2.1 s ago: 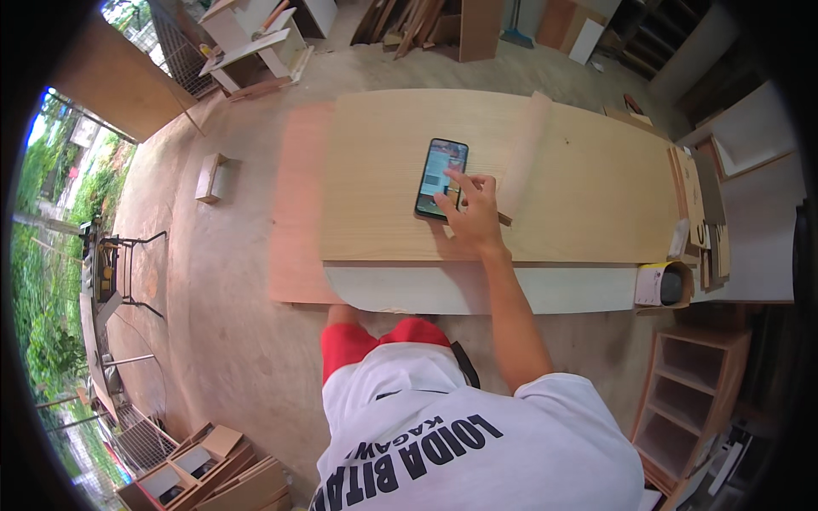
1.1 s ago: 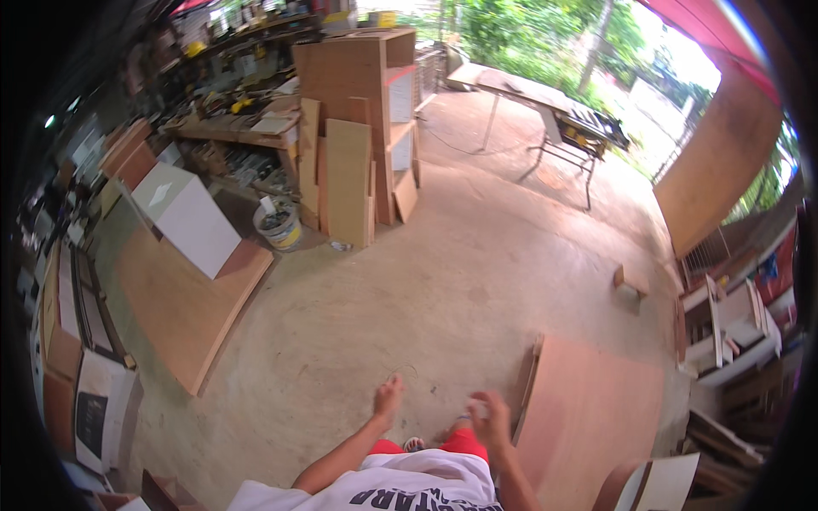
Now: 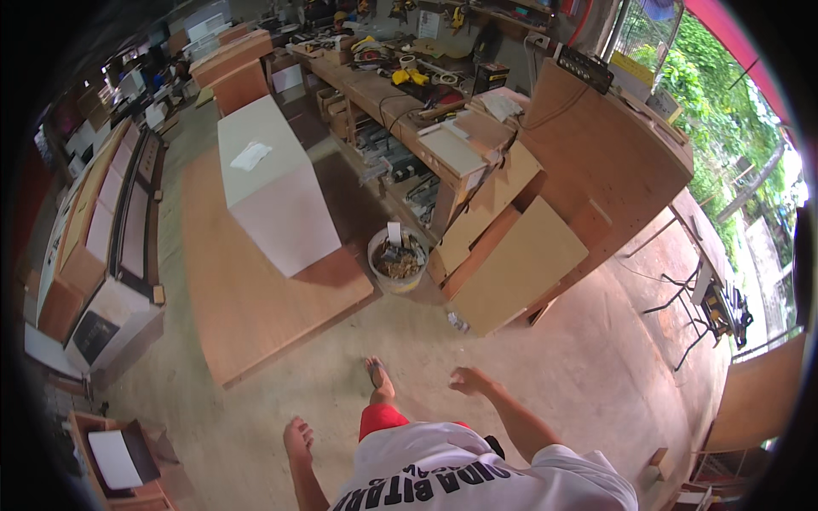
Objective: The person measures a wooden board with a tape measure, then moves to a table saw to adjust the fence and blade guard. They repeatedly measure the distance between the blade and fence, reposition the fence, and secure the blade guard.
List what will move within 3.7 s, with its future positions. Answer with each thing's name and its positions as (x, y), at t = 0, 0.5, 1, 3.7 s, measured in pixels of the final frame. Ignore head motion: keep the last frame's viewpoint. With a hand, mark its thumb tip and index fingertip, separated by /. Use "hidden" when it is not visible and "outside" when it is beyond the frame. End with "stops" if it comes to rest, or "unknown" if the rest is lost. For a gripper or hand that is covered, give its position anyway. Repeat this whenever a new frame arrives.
left hand: (296, 418)/(302, 421) (319, 287)/(315, 286) (366, 295)/(360, 293) (565, 330)/(559, 329)
right hand: (449, 387)/(452, 376) (472, 383)/(475, 389) (479, 392)/(479, 397) (575, 453)/(571, 453)

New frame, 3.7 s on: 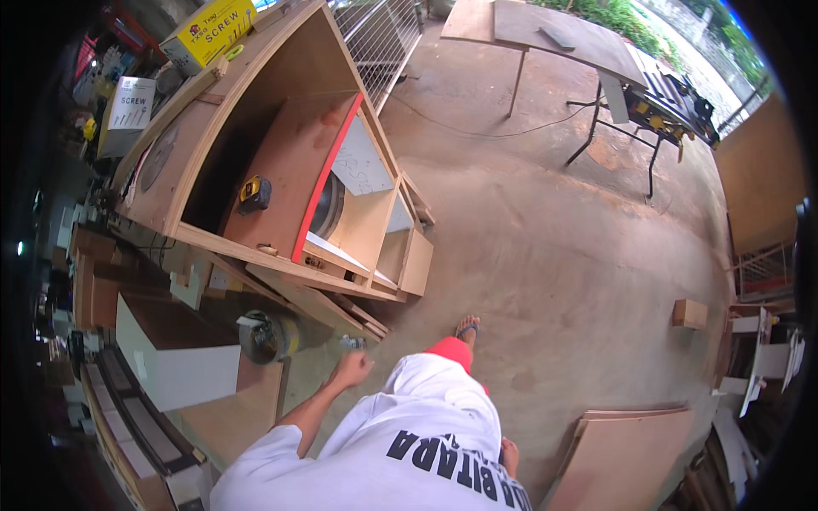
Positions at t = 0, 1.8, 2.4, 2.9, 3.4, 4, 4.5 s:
yellow and black tape measure: (254, 193) (589, 262) (515, 413) (373, 379) (249, 347) (117, 376) (130, 324)
left hand: (371, 362)/(365, 364) (637, 242)/(611, 238) (516, 502)/(516, 506) outside (262, 506)/(262, 504) (211, 423)/(211, 419) (217, 394)/(217, 390)
right hand: (502, 437)/(499, 437) (630, 243)/(594, 234) (525, 443)/(498, 453) (399, 356)/(397, 353) (241, 359)/(241, 353) (115, 397)/(113, 387) unknown

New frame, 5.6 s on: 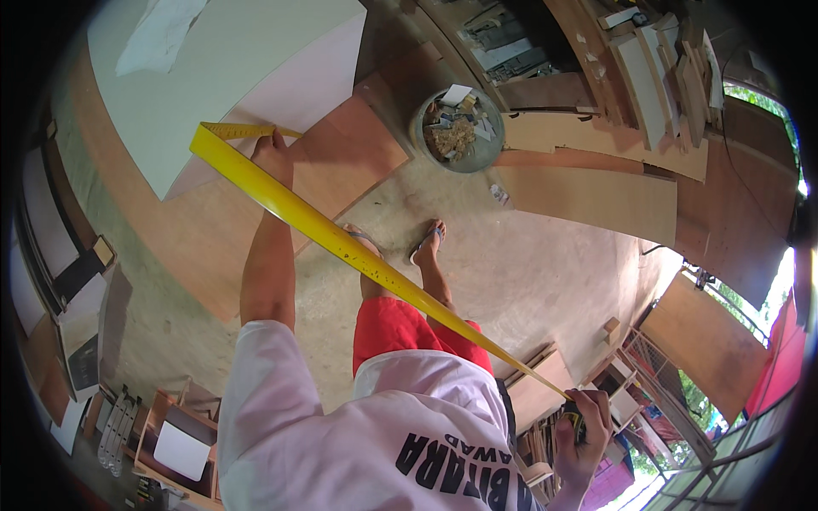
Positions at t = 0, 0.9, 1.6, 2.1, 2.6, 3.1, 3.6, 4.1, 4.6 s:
yellow and black tape measure: (574, 420) (517, 372) (512, 353) (470, 340) (455, 341) (459, 343) (485, 370) (453, 393) (451, 388)
left hand: (276, 132)/(273, 133) (263, 131)/(255, 135) (255, 137)/(252, 144) (256, 137)/(253, 143) (253, 138)/(248, 144) (255, 137)/(248, 146) (263, 154)/(257, 154) (264, 134)/(263, 131) (274, 131)/(275, 129)
right hand: (557, 417)/(573, 394) (502, 370)/(508, 348) (501, 351)/(504, 331) (461, 333)/(464, 314) (448, 329)/(450, 310) (453, 331)/(453, 311) (488, 371)/(496, 355) (458, 398)/(470, 383) (452, 387)/(464, 371)

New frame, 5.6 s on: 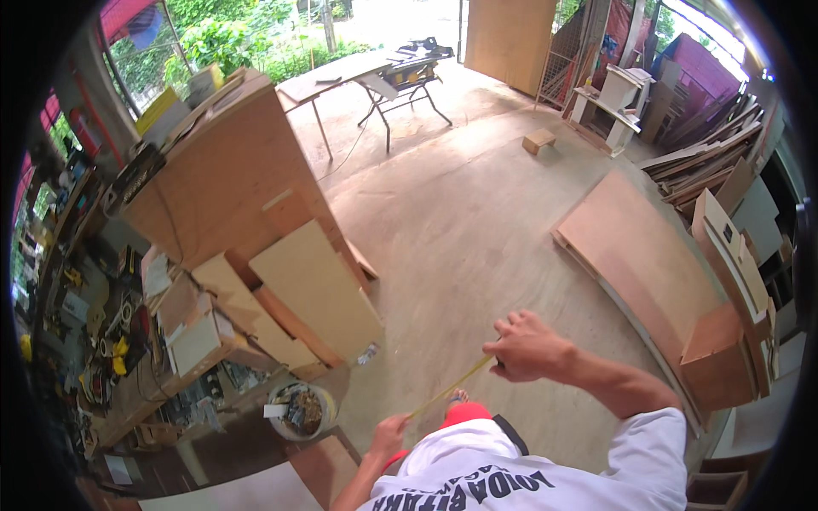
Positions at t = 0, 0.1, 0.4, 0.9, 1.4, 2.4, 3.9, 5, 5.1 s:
yellow and black tape measure: (498, 365) (507, 357) (546, 294) (586, 212) (502, 139) (381, 84) (281, 103) stops
curled sandpaper sheet: hidden hidden (399, 52) (399, 52) (399, 52) (399, 52) (399, 52) (378, 40) (359, 43)
black cordless blower: (428, 49) (428, 49) (428, 49) (428, 49) (428, 49) (428, 49) (428, 49) (425, 32) (416, 34)
left hand: (407, 422)/(409, 417) (434, 394)/(436, 389) (494, 298)/(491, 298) (471, 195)/(469, 199) (457, 117)/(457, 118) (380, 77)/(376, 82) (279, 100)/(272, 102) (373, 45)/(366, 47) (354, 48)/(346, 50)
right hand: (494, 374)/(494, 357) (505, 361)/(507, 346) (542, 290)/(547, 289) (570, 199)/(573, 209) (494, 126)/(496, 130) (392, 72)/(388, 74) (429, 45)/(436, 42) (435, 27)/(433, 29) (427, 27)/(425, 30)

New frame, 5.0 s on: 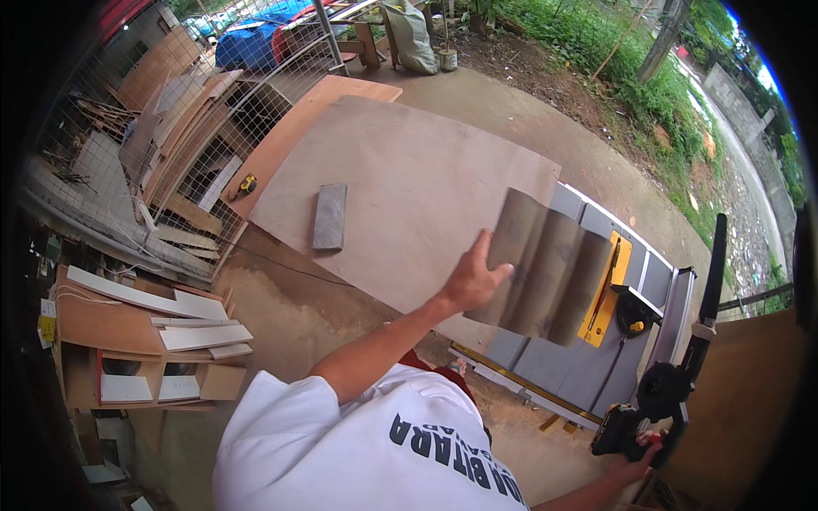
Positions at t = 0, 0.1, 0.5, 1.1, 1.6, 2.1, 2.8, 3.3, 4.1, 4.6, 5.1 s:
yellow and black tape measure: (247, 185) (247, 185) (247, 185) (247, 185) (247, 185) (247, 185) (247, 185) (246, 183) (253, 198) (344, 329) (352, 331)
curled sandpaper sheet: (539, 268) (457, 222) (233, 164) (278, 142) (265, 142) (270, 155) (259, 159) stops
black cordless blower: (662, 387) (644, 367) (490, 252) (265, 143) (266, 120) (285, 116) (278, 117) (284, 121) stops
gray sanding block: (330, 216) (330, 216) (330, 216) (330, 216) (330, 216) (330, 216) (330, 216) (331, 211) (298, 190) (293, 195) (293, 195)
left hand: (501, 264)/(490, 237) (413, 225)/(399, 201) (219, 175)/(215, 172) (269, 152)/(268, 152) (264, 169)/(261, 171) (265, 175)/(261, 177) (269, 148)/(257, 131) (259, 196)/(250, 173) (259, 188)/(266, 187) (347, 334)/(367, 318) (357, 335)/(354, 329)
right hand: (660, 443)/(659, 430) (650, 431)/(649, 416) (494, 328)/(513, 304) (250, 176)/(264, 157) (245, 133)/(260, 120) (264, 128)/(282, 120) (294, 208)/(301, 199) (316, 241)/(346, 217) (284, 210)/(302, 200) (373, 341)/(381, 339) (603, 345)/(607, 345)

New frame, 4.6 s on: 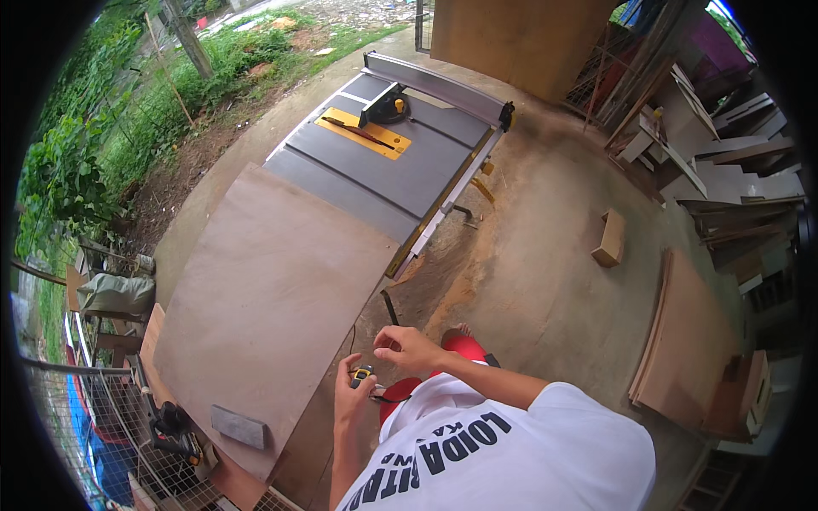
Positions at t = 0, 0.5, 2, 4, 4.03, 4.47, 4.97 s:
yellow and black tape measure: (360, 376) (374, 370) (520, 386) (524, 388) (529, 390) (531, 399) hidden
black miter gauge: (386, 106) (386, 106) (426, 133) (521, 185) (529, 189) (576, 216) (475, 392)
left hand: (371, 378)/(358, 358) (380, 375)/(375, 379) (514, 387)/(512, 390) (524, 372)/(513, 386) (527, 375)/(516, 390) (529, 387)/(523, 399) (572, 410)/(578, 405)
right hand: (379, 352)/(379, 346) (412, 138)/(413, 135) (434, 139)/(438, 133) (525, 198)/(525, 194) (524, 201)/(524, 197) (540, 227)/(536, 223) (504, 364)/(486, 377)

